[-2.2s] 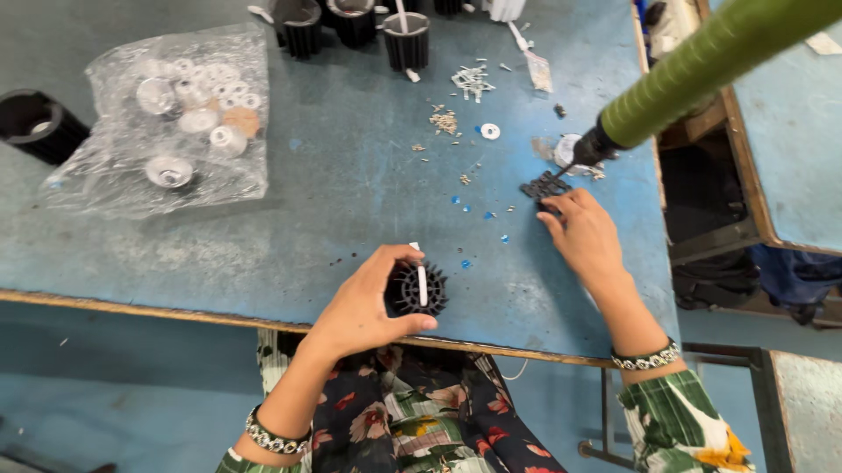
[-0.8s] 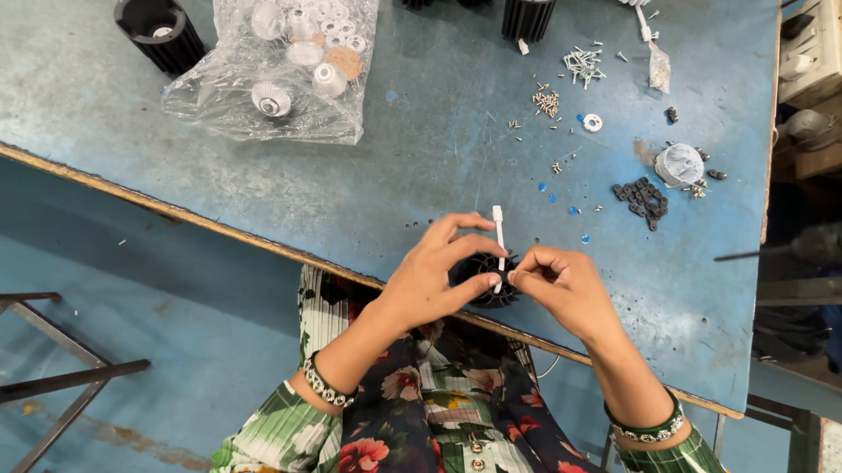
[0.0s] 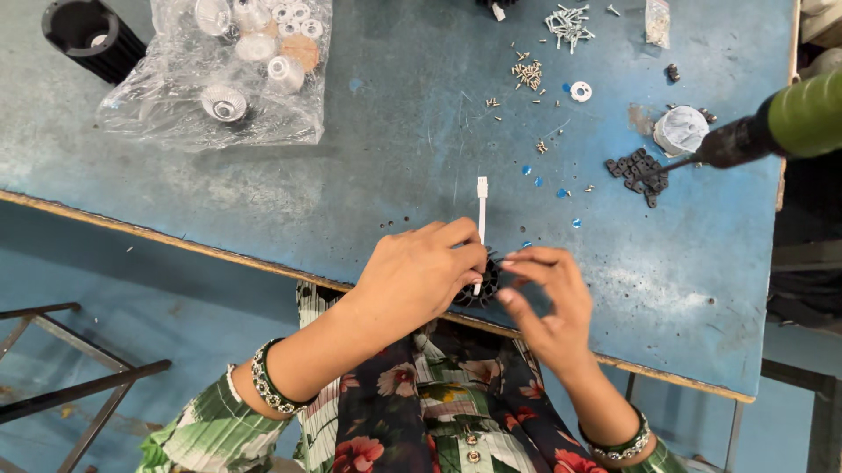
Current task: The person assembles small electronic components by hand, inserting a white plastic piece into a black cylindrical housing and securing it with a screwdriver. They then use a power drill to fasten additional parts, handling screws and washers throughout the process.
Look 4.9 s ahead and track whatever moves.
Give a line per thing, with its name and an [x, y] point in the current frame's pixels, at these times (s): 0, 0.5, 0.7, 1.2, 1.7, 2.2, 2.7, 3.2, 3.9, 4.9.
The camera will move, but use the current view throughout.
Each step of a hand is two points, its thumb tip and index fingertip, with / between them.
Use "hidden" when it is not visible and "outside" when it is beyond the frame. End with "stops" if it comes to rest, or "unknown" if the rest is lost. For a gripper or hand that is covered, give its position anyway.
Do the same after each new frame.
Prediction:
left hand: [478, 277]/[473, 271] [474, 280]/[471, 270] [473, 280]/[468, 270] [470, 274]/[465, 266] [470, 275]/[463, 267] [473, 276]/[467, 267] [475, 277]/[467, 265] [473, 275]/[465, 265] [472, 217]/[471, 201] [474, 269]/[469, 264]
right hand: [503, 289]/[510, 269] [484, 300]/[492, 272] [526, 219]/[522, 210] [497, 123]/[504, 118] [494, 124]/[499, 119] [496, 193]/[496, 185] [500, 277]/[493, 264] [493, 290]/[497, 270] [489, 284]/[488, 278] [496, 282]/[494, 272]

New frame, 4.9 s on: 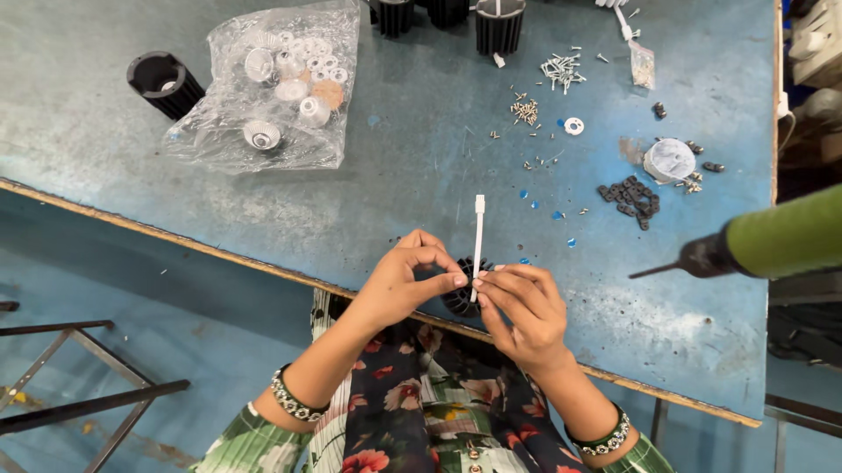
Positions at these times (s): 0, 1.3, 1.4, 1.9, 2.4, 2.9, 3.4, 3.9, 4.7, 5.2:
green electric screwdriver: [774, 239] [774, 239] [774, 239] [758, 183] [704, 195] [685, 189] [682, 180] [637, 162] [673, 169] [658, 176]
right hand: [482, 291]/[479, 281] [491, 293]/[489, 281] [513, 290]/[517, 272] outside/[798, 147] outside/[739, 148] outside/[727, 110] [832, 239]/[704, 121] [755, 219]/[626, 98] outside/[695, 102] [814, 224]/[660, 133]

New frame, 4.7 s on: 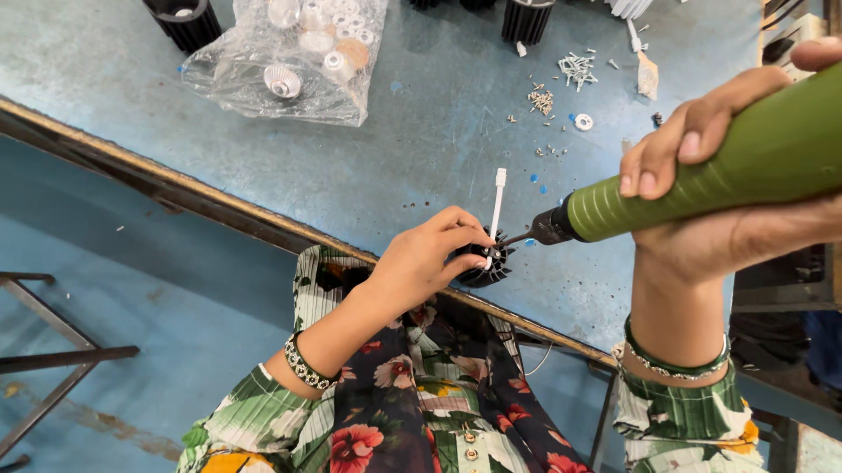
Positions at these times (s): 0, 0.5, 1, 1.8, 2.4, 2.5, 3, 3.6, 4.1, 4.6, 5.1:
green electric screwdriver: [710, 168] [692, 174] [676, 165] [662, 187] [662, 181] [656, 174] [637, 176] [693, 206] [689, 204] [689, 201] [677, 188]
left hand: [485, 263]/[490, 245] [482, 264]/[488, 244] [478, 293]/[482, 218] [490, 295]/[481, 253] [491, 292]/[480, 252] [491, 292]/[480, 252] [490, 296]/[484, 233] [490, 296]/[482, 233] [489, 293]/[483, 232] [489, 292]/[482, 232] [487, 292]/[490, 247]
right hand: outside/[749, 108] outside/[711, 133] [819, 191]/[702, 95] [797, 219]/[689, 169] [800, 215]/[683, 168] [787, 206]/[672, 160] [763, 199]/[647, 138] [836, 273]/[715, 192] [828, 265]/[711, 191] [838, 255]/[709, 162] [818, 246]/[697, 171]

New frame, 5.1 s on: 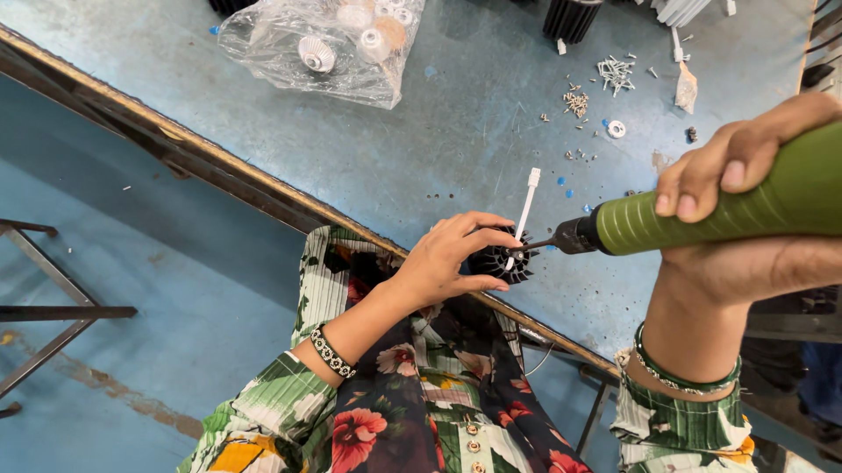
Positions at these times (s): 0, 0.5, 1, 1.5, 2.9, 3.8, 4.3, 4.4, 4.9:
black finned housing with white cable: [500, 258] [502, 259] [502, 257] [505, 260] [503, 260] [505, 257] [504, 258] [502, 261] [462, 231]
green electric screwdriver: [724, 204] [719, 189] [702, 164] [701, 189] [743, 233] [735, 222] [807, 242] [831, 264] outside
left hand: [504, 288]/[514, 243] [506, 288]/[515, 244] [504, 286]/[510, 240] [508, 290]/[510, 227] [500, 298]/[509, 227] [501, 298]/[511, 228] [497, 298]/[504, 226] [498, 301]/[503, 230] [482, 265]/[449, 184]
right hand: outside/[747, 188] outside/[739, 177] outside/[709, 175] outside/[697, 181] outside/[768, 220] outside/[746, 176] outside outside [668, 340]/[707, 323]

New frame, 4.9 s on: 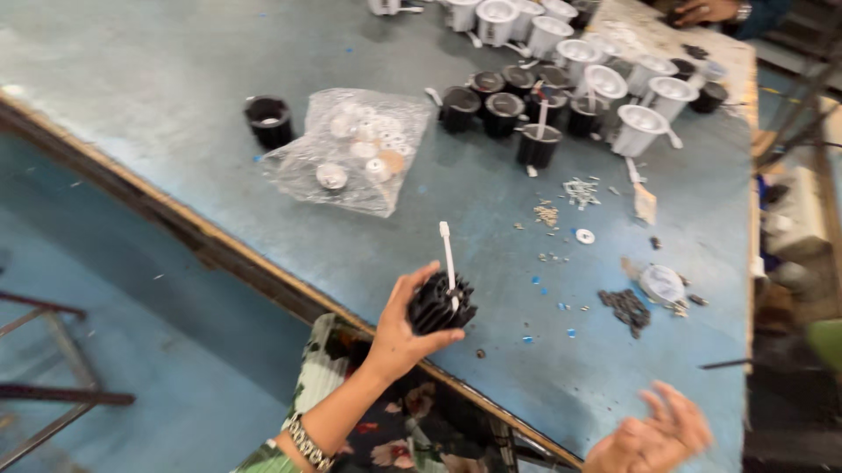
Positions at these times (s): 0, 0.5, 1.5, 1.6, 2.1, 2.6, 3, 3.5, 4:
black finned housing with white cable: [441, 304] [214, 150] [300, 77] stops
left hand: [459, 334]/[432, 264] [246, 167]/[194, 126] [269, 195]/[246, 186] [322, 238]/[299, 222] [408, 304]/[399, 278] stops
right hand: [636, 414]/[673, 398] [521, 380]/[532, 355] [490, 438]/[492, 428] [504, 427]/[509, 413] [493, 413]/[501, 396] [490, 412]/[497, 398] [492, 419]/[499, 405] [492, 440]/[508, 426] [444, 389]/[450, 402]

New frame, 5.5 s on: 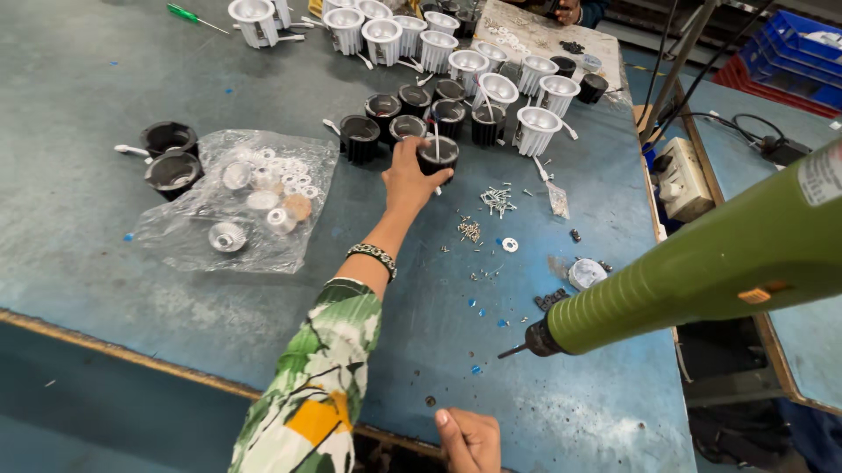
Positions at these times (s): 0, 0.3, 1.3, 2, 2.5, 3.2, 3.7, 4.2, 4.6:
black finned housing with LED lead: [437, 158] [404, 191] [417, 378] [420, 381] [423, 383] [429, 383] [426, 402] stops
left hand: [451, 173]/[424, 143] [418, 207]/[379, 161] [429, 415]/[400, 347] [440, 428]/[397, 357] [443, 433]/[391, 352] [446, 376]/[444, 365] [448, 382]/[444, 368] [439, 377]/[434, 370] [453, 374]/[453, 365]
right hand: [445, 413]/[456, 450] [445, 415]/[451, 450] [429, 384]/[431, 364] [442, 388]/[438, 374] [460, 361]/[458, 348] [467, 369]/[466, 357] [464, 376]/[461, 369] [461, 388]/[459, 376] [478, 377]/[473, 368]

